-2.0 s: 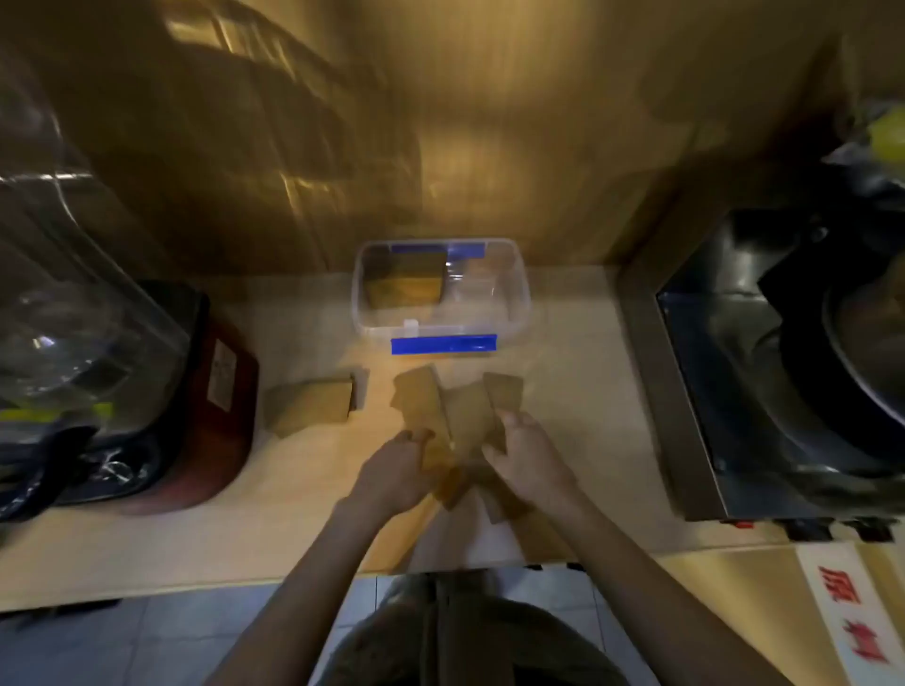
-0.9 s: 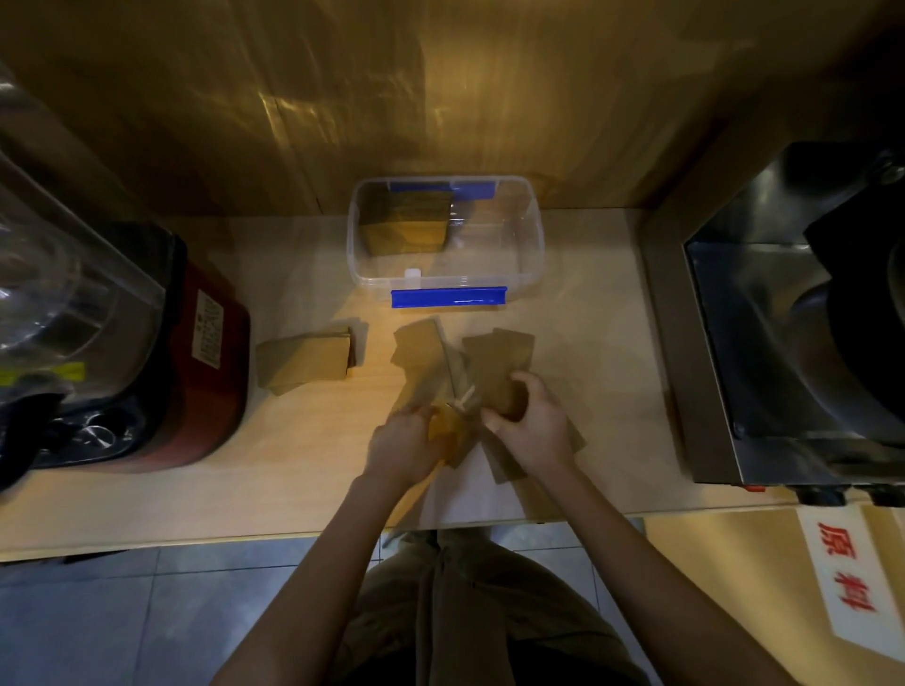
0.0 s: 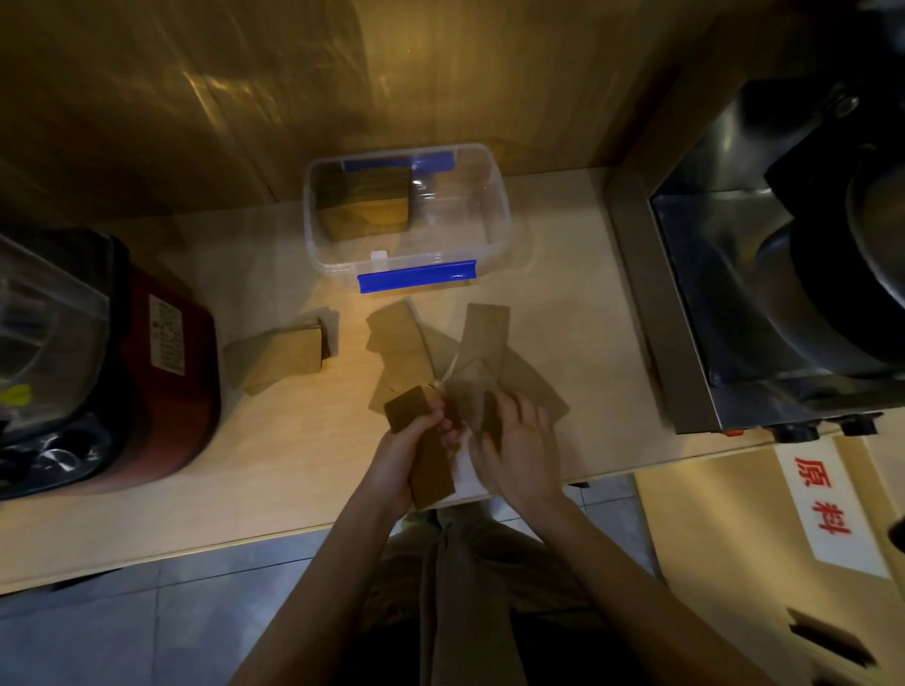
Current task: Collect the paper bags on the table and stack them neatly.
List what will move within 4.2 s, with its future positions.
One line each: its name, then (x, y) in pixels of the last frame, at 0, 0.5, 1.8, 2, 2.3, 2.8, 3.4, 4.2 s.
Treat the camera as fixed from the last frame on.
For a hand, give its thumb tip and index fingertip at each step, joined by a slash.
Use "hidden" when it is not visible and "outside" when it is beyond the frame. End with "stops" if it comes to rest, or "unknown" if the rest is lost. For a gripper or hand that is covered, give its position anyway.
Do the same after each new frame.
stack of brown paper bags: (420, 447) (416, 439) (396, 425) (402, 423) (393, 402) (374, 421) (395, 433) (382, 427)
brown paper bag: (484, 339) (484, 339) (474, 339) (461, 337) (392, 383) hidden hidden hidden
brown paper bag: (534, 390) (534, 390) (534, 390) (534, 390) (534, 390) (534, 390) (509, 391) (376, 392)
left hand: (445, 415)/(452, 410) (437, 407)/(445, 394) (413, 390)/(423, 382) (400, 371)/(430, 379) (373, 364)/(425, 364) (378, 387)/(394, 384) (404, 393)/(416, 393) (346, 385)/(407, 372)
right hand: (480, 425)/(495, 391) (477, 427)/(510, 388) (449, 376)/(490, 345) (448, 378)/(482, 343) (398, 451)/(414, 378) (377, 474)/(388, 420) (513, 432)/(528, 388) (387, 432)/(405, 393)

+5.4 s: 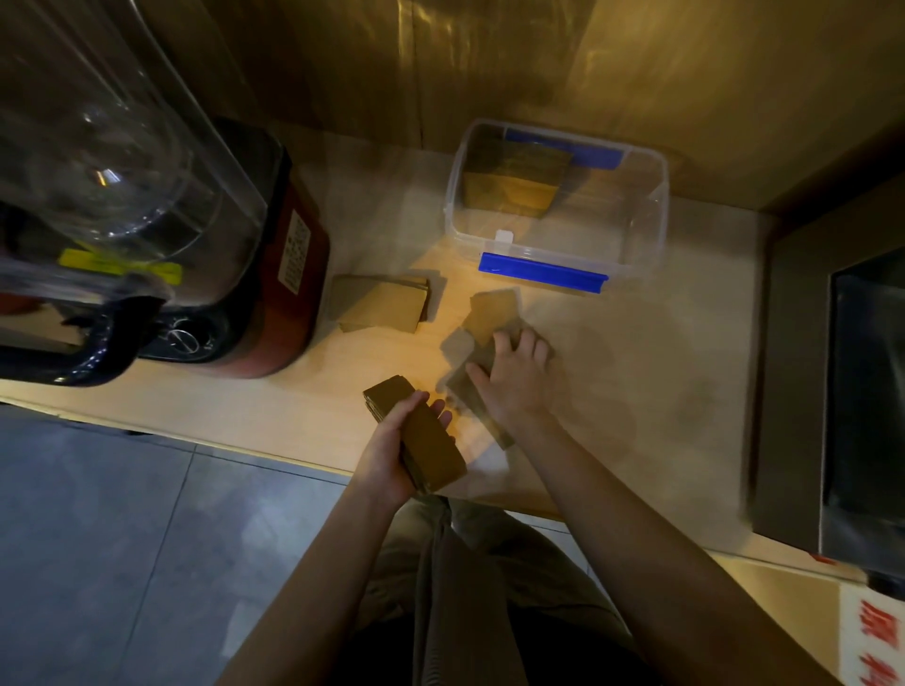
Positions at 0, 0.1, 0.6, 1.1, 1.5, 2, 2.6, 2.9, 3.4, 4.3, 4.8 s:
stack of brown paper bags: (417, 434) (419, 435) (428, 434) (452, 419) (450, 429) (443, 426) (452, 427) (446, 434) (437, 441) (477, 398) (505, 392)
brown paper bag: (492, 320) (492, 320) (510, 340) (459, 409) hidden hidden hidden hidden hidden hidden hidden
brown paper bag: (534, 351) (534, 351) (534, 351) (534, 351) (534, 351) (503, 334) (496, 373) (495, 392) (492, 394) hidden hidden
brown paper bag: (478, 402) (478, 402) (478, 402) (478, 402) (478, 402) (478, 402) (478, 402) (495, 414) (487, 418) hidden hidden
left hand: (429, 397)/(438, 394) (430, 398)/(440, 396) (422, 388)/(449, 392) (449, 385)/(489, 391) (465, 394)/(481, 399) (452, 392)/(466, 389) (463, 390)/(478, 390) (458, 399)/(473, 398) (449, 403)/(465, 405) (486, 377)/(513, 373) (490, 396)/(481, 355)
right hand: (471, 362)/(497, 335) (472, 363)/(498, 334) (502, 379)/(516, 351) (451, 447)/(469, 400) (485, 392)/(480, 393) (515, 374)/(521, 339) (500, 415)/(518, 380) (495, 447)/(518, 413) (488, 435)/(520, 407) (535, 420)/(537, 404) (533, 431)/(530, 398)

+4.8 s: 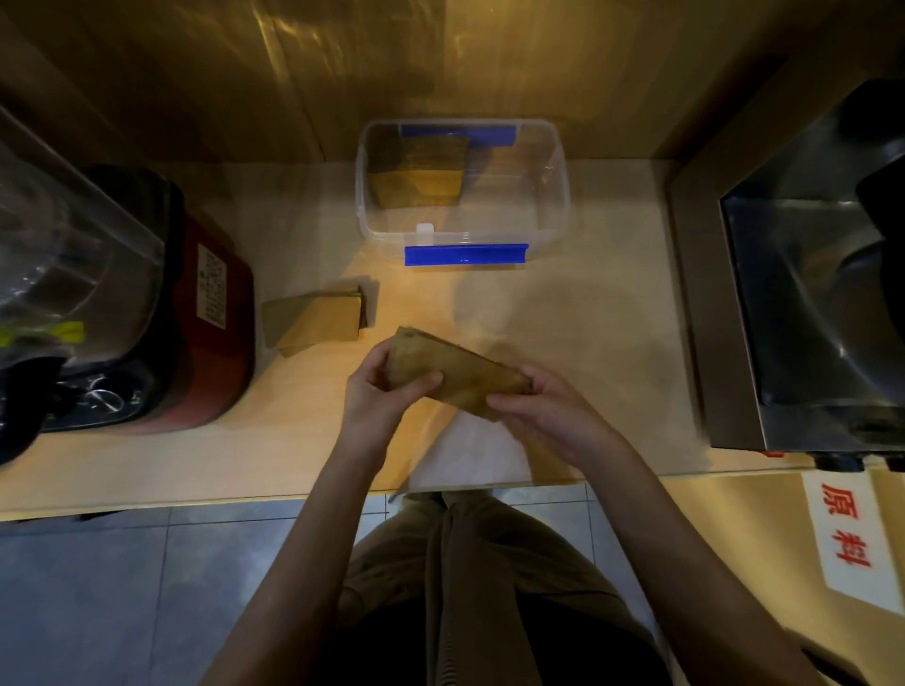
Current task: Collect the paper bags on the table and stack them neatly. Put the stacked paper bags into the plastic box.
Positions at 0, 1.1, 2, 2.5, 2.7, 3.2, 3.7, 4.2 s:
stack of brown paper bags: (452, 373) (449, 357) (317, 315) (312, 317) (316, 319) (361, 338) (434, 357) (444, 368)
left hand: (438, 381)/(422, 343) (418, 369)/(392, 337) (284, 329)/(257, 321) (283, 333)/(252, 332) (297, 339)/(273, 340) (351, 361)/(315, 335) (415, 384)/(389, 338) (419, 395)/(397, 335)
right hand: (488, 404)/(479, 374) (496, 369)/(491, 341) (355, 293)/(362, 295) (353, 293)/(354, 284) (342, 309)/(342, 289) (391, 340)/(384, 319) (474, 375)/(475, 334) (469, 382)/(486, 334)

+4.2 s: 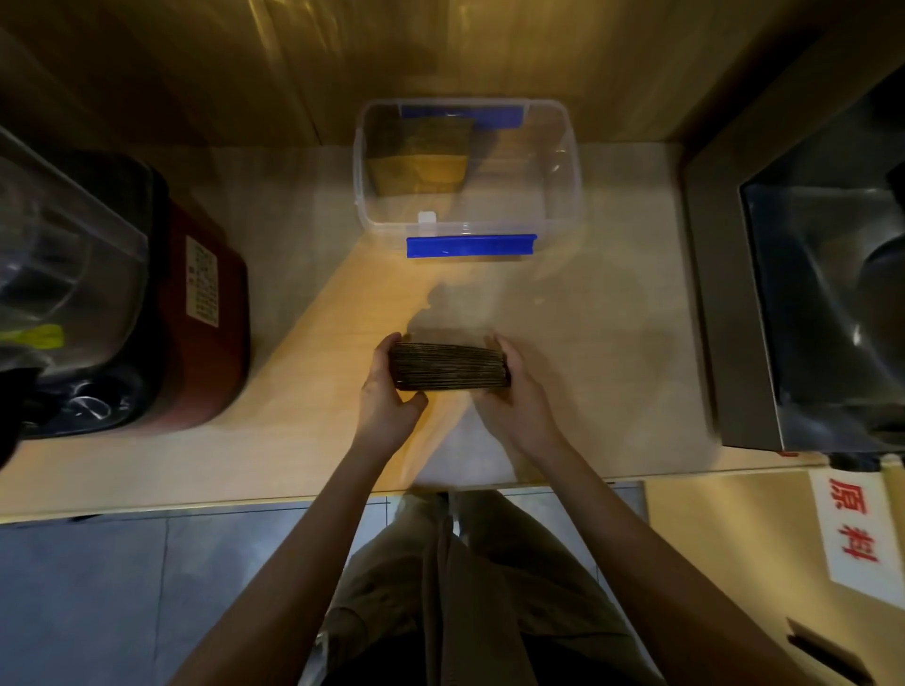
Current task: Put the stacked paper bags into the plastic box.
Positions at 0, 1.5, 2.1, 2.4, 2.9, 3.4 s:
stack of brown paper bags: (448, 366) (455, 224) (436, 170) (432, 185) (429, 175) (434, 171)
left hand: (422, 394)/(399, 332) (408, 250)/(402, 208) (397, 180)/(397, 139) (380, 210)/(379, 184) (385, 195)/(384, 142) (390, 185)/(381, 133)
right hand: (475, 382)/(493, 331) (499, 248)/(503, 214) (471, 183)/(474, 152) (457, 198)/(459, 171) (465, 170)/(460, 158) (480, 130)/(460, 158)

